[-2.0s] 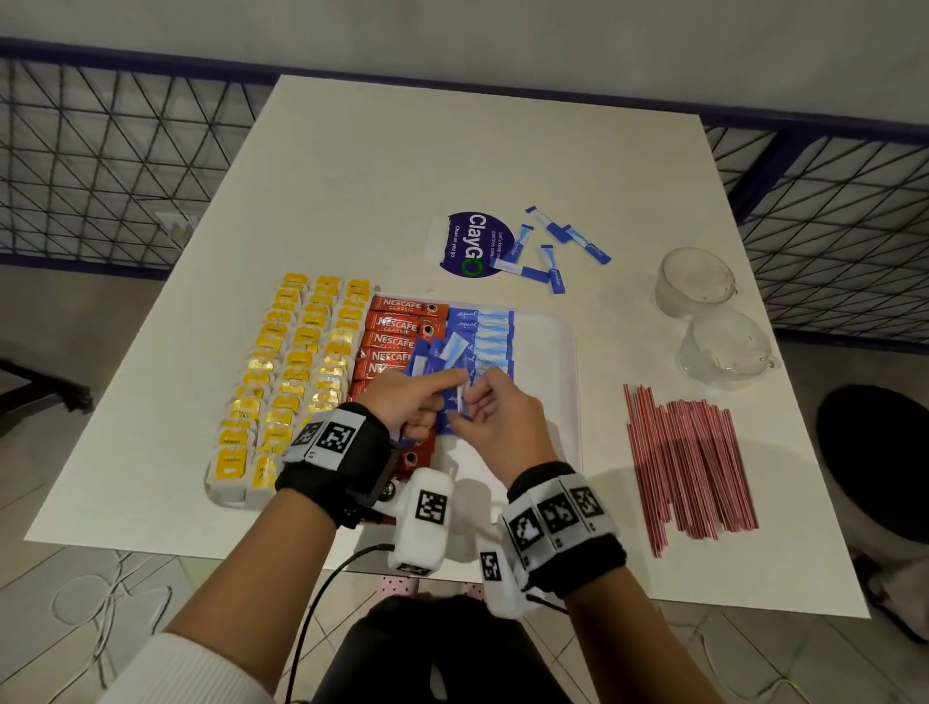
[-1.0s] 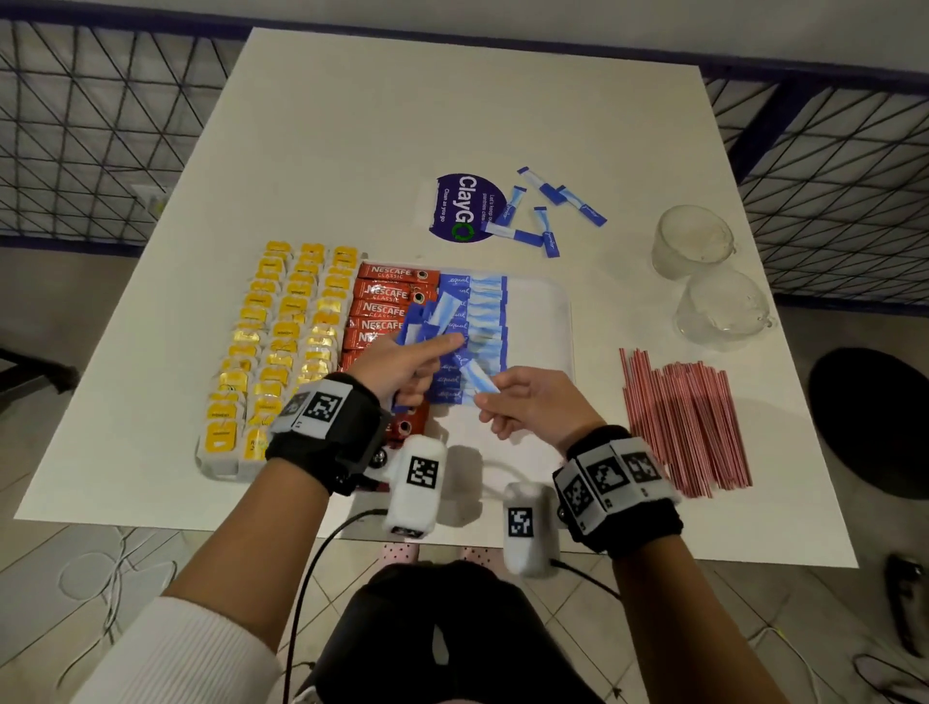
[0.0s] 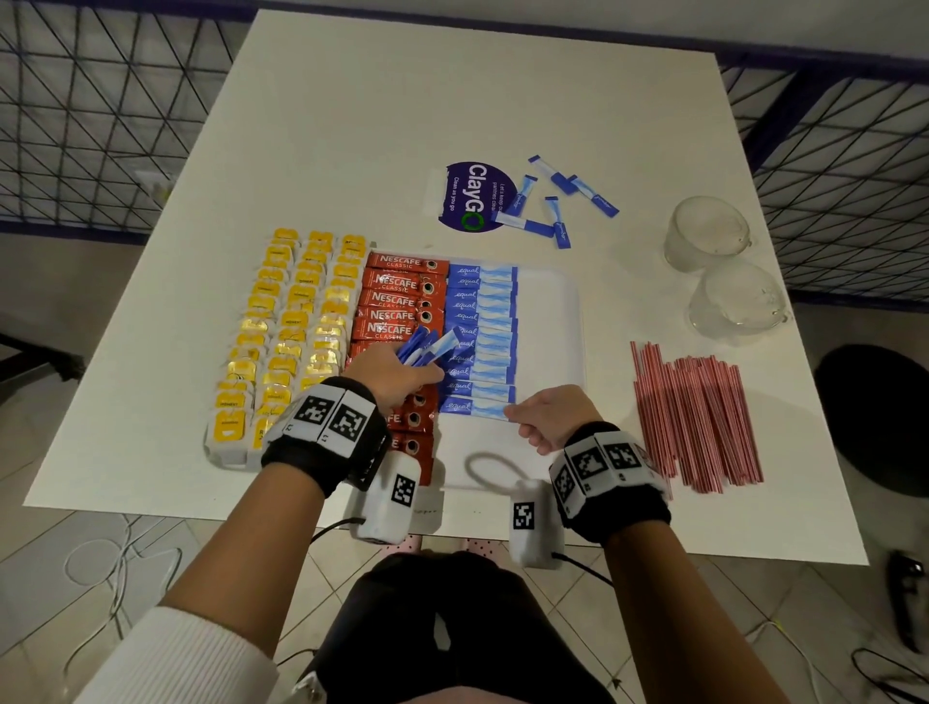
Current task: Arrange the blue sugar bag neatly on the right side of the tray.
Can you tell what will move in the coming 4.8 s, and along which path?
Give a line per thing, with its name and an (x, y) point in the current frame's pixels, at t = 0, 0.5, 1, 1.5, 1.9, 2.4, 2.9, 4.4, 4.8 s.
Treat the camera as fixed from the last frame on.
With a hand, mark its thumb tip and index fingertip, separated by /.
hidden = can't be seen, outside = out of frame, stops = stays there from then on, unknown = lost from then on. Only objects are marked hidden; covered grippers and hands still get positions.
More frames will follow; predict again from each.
bunch of blue sugar sachets: (427, 347) (427, 346) (468, 360) (427, 324) (422, 329) (415, 354) (430, 371) (455, 364) (446, 350)
blue sugar sachet: hidden hidden (498, 356) (496, 353) (485, 370) (482, 425) stops
blue sugar sachet: hidden hidden hidden hidden hidden hidden hidden (478, 386) (494, 348)
left hand: (442, 366)/(422, 367) (444, 363)/(427, 366) (498, 378)/(482, 395) (465, 336)/(459, 356) (456, 349)/(448, 370) (436, 370)/(422, 377) (450, 386)/(436, 387) (497, 374)/(505, 380) (482, 372)/(452, 387)
right hand: (504, 409)/(515, 425) (504, 400)/(522, 421) (500, 345)/(502, 336) (521, 358)/(528, 359) (508, 383)/(509, 377) (519, 435)/(521, 426) (504, 435)/(517, 430) (499, 360)/(505, 360) (496, 356)/(505, 357)

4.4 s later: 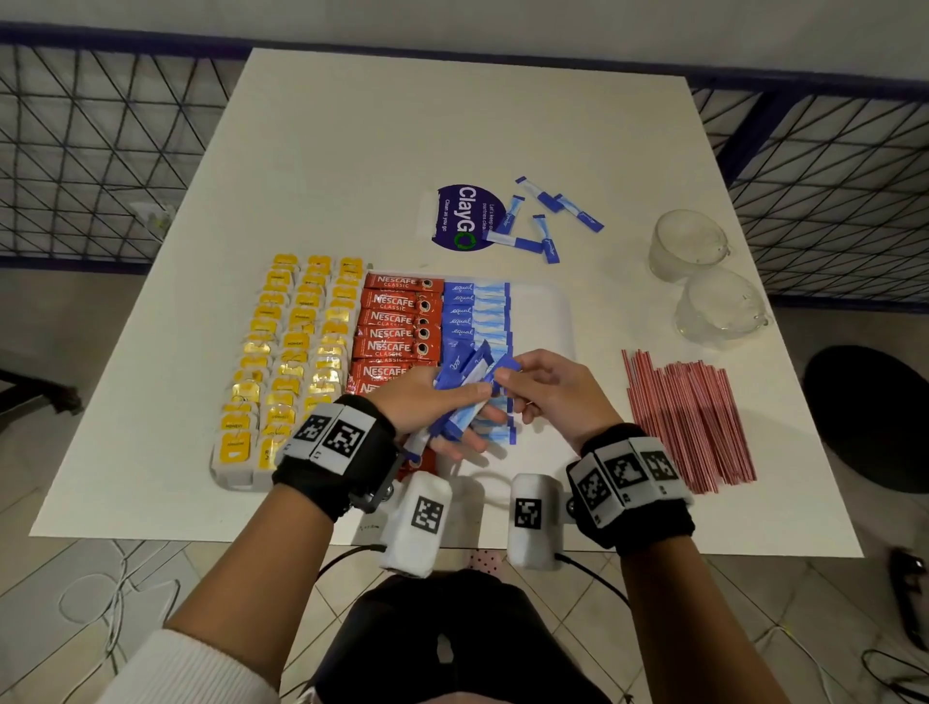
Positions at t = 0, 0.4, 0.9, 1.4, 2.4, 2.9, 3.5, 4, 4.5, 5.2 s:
bunch of blue sugar sachets: (454, 377) (446, 364) (426, 352) (442, 409) (459, 411) (462, 385) (457, 372) (416, 367) (419, 395) (452, 430)
blue sugar sachet: (478, 398) (491, 360) (494, 403) (483, 444) (478, 449) (477, 453) (477, 453) (477, 453) (477, 453) hidden
blue sugar sachet: hidden hidden hidden hidden hidden hidden (495, 392) (482, 371) (483, 413) (475, 474)
left hand: (495, 385)/(503, 391) (481, 384)/(452, 399) (466, 363)/(456, 373) (456, 423)/(434, 433) (468, 440)/(448, 427) (475, 395)/(468, 399) (490, 382)/(486, 425) (443, 362)/(451, 399) (455, 419)/(410, 451) (456, 453)/(448, 442)
right hand: (497, 372)/(502, 372) (494, 367)/(502, 368) (480, 394)/(487, 388) (514, 446)/(504, 439) (504, 452)/(522, 443) (502, 393)/(518, 397) (524, 374)/(543, 378) (509, 362)/(529, 365) (511, 430)/(513, 423) (505, 471)/(510, 474)

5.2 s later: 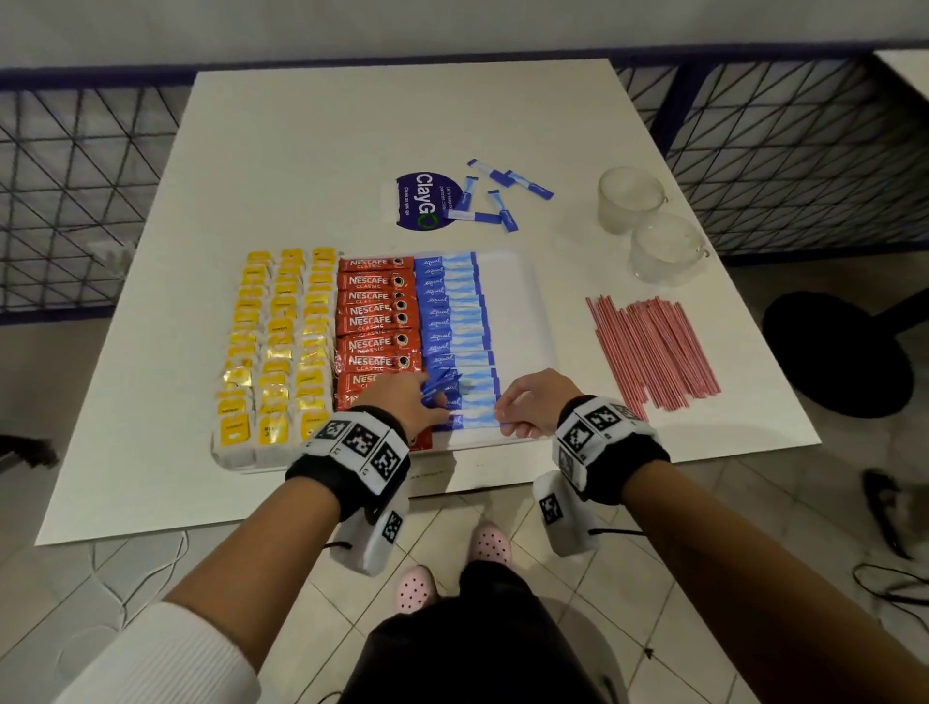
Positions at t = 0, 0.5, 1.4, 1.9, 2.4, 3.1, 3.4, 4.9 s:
bunch of blue sugar sachets: (440, 385) (442, 385) (435, 363) (438, 365) (435, 357) (444, 362) (442, 363) (446, 387)
left hand: (447, 404)/(438, 398) (441, 396)/(428, 388) (436, 371)/(424, 375) (437, 371)/(427, 376) (442, 368)/(424, 368) (449, 375)/(428, 371) (448, 373)/(430, 370) (456, 405)/(432, 389)
right hand: (494, 414)/(499, 414) (494, 412)/(502, 408) (487, 364)/(507, 375) (486, 364)/(512, 376) (488, 368)/(501, 371) (482, 377)/(490, 376) (480, 373)/(490, 374) (473, 418)/(495, 385)

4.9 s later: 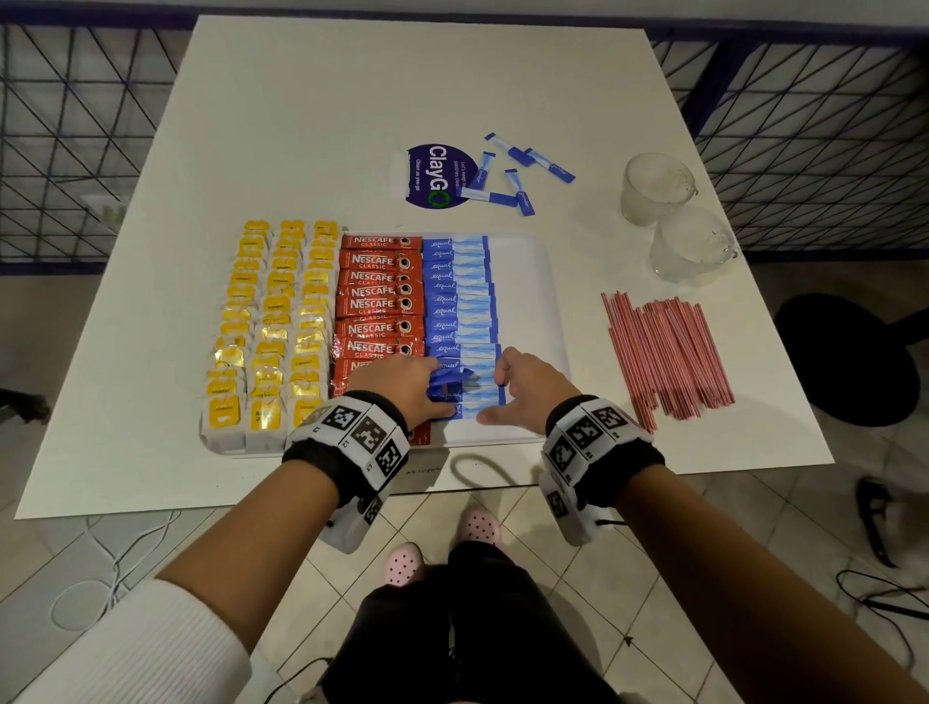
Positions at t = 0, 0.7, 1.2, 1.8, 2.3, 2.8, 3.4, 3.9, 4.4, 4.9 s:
bunch of blue sugar sachets: (449, 380) (449, 367) (445, 370) (453, 370) (414, 340) (440, 373) (460, 395) (457, 393) (458, 393) (453, 399)
blue sugar sachet: hidden hidden (468, 359) (480, 363) (465, 401) (473, 412) (474, 427) (470, 428) (471, 427) hidden
left hand: (458, 401)/(433, 381) (466, 386)/(437, 380) (476, 369)/(444, 406) (476, 383)/(468, 392) (453, 360)/(445, 374) (453, 391)/(435, 405) (460, 425)/(449, 411) (452, 419)/(446, 410) (456, 419)/(448, 407) (483, 414)/(466, 424)
right hand: (474, 415)/(500, 382) (472, 383)/(491, 358) (475, 357)/(485, 363) (460, 370)/(463, 373) (440, 397)/(453, 389) (508, 414)/(498, 406) (493, 420)/(504, 413) (493, 419)/(504, 413) (493, 422)/(508, 414) (462, 395)/(465, 392)

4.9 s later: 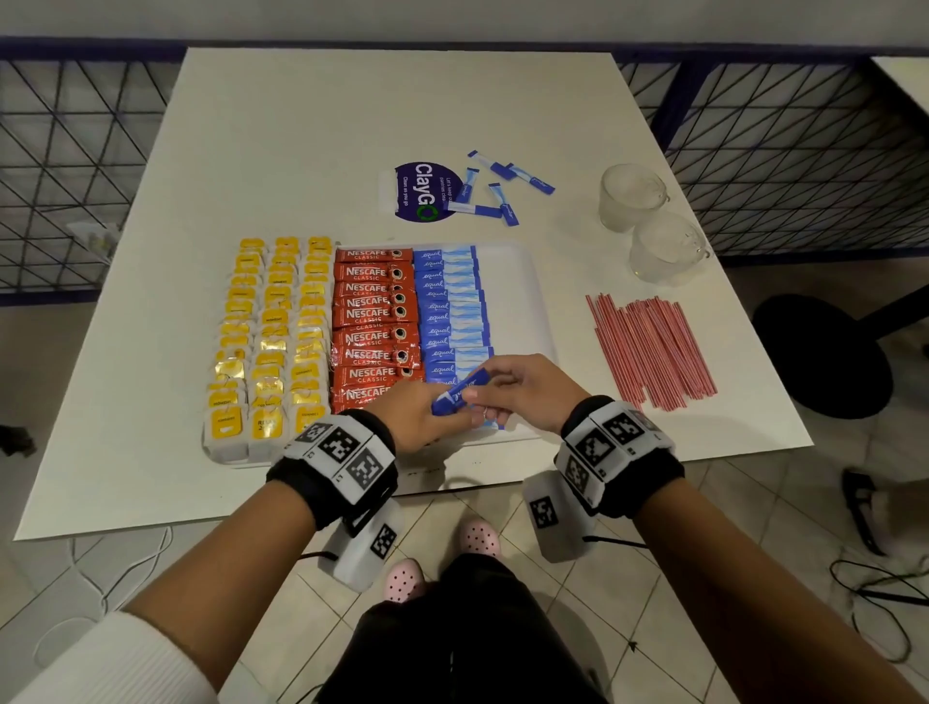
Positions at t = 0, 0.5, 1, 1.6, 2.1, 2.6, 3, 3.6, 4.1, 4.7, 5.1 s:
bunch of blue sugar sachets: (451, 398) (416, 365) (450, 353) (444, 398) (442, 412) hidden hidden hidden hidden hidden hidden
blue sugar sachet: (469, 385) (468, 375) (499, 357) (470, 430) stops
blue sugar sachet: hidden hidden hidden hidden hidden (464, 346) (475, 278) (462, 227) (462, 243) (447, 258) (446, 255)
blue sugar sachet: hidden hidden hidden hidden hidden (433, 348) (392, 271) (424, 234) (417, 247) (381, 224) (398, 242)
left hand: (480, 411)/(465, 420) (446, 364)/(434, 379) (470, 362)/(458, 369) (451, 408)/(436, 391) (444, 417)/(439, 411) (456, 349)/(453, 366) (431, 266)/(434, 288) (460, 209)/(458, 253) (443, 233)/(439, 251) (396, 221)/(407, 224) (406, 240)/(404, 247)
right hand: (460, 393)/(462, 391) (471, 380)/(474, 401) (436, 388)/(433, 412) (503, 416)/(502, 416) (497, 425)/(501, 423) (476, 348)/(477, 338) (494, 283)/(499, 284) (463, 239)/(472, 233) (485, 231)/(477, 231) (476, 251)/(473, 253) (470, 255)/(473, 252)

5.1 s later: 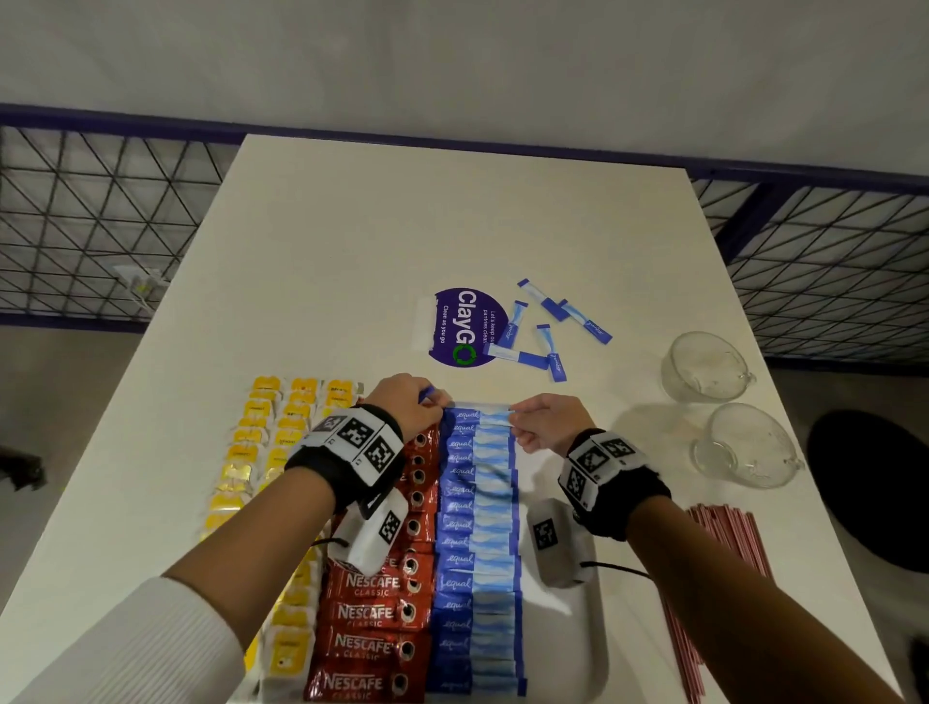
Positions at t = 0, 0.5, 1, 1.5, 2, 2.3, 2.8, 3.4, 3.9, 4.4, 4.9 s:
blue sugar sachet: (427, 393) (432, 390) (461, 393) (480, 416) (478, 427) stops
blue sugar sachet: (585, 322) (585, 322) (585, 322) (585, 322) (585, 322) (585, 322) (585, 322) (585, 322) (585, 322) (578, 312) (547, 293)
blue sugar sachet: (512, 324) (512, 324) (512, 324) (512, 324) (512, 324) (512, 324) (512, 324) (512, 324) (515, 322) (539, 347) (513, 350)
blue sugar sachet: (552, 353) (552, 353) (552, 353) (552, 353) (552, 353) (552, 353) (552, 353) (551, 352) (570, 332) (576, 324) (545, 303)
left hand: (436, 402)/(433, 402) (436, 387)/(445, 390) (466, 343)/(487, 328) (460, 409)/(466, 411) (457, 423)/(461, 414) (450, 424)/(450, 403) (460, 415)/(459, 395) (485, 358)/(480, 361) (517, 364)/(517, 319) (515, 357)/(514, 345) (492, 363)/(491, 360)
right hand: (507, 419)/(511, 421) (505, 404)/(525, 404) (466, 413)/(466, 410) (498, 421)/(499, 411) (506, 433)/(506, 428) (508, 433)/(507, 428) (505, 426)/(514, 422) (551, 355)/(561, 360) (571, 333)/(583, 343) (576, 329)/(599, 335) (542, 298)/(558, 304)

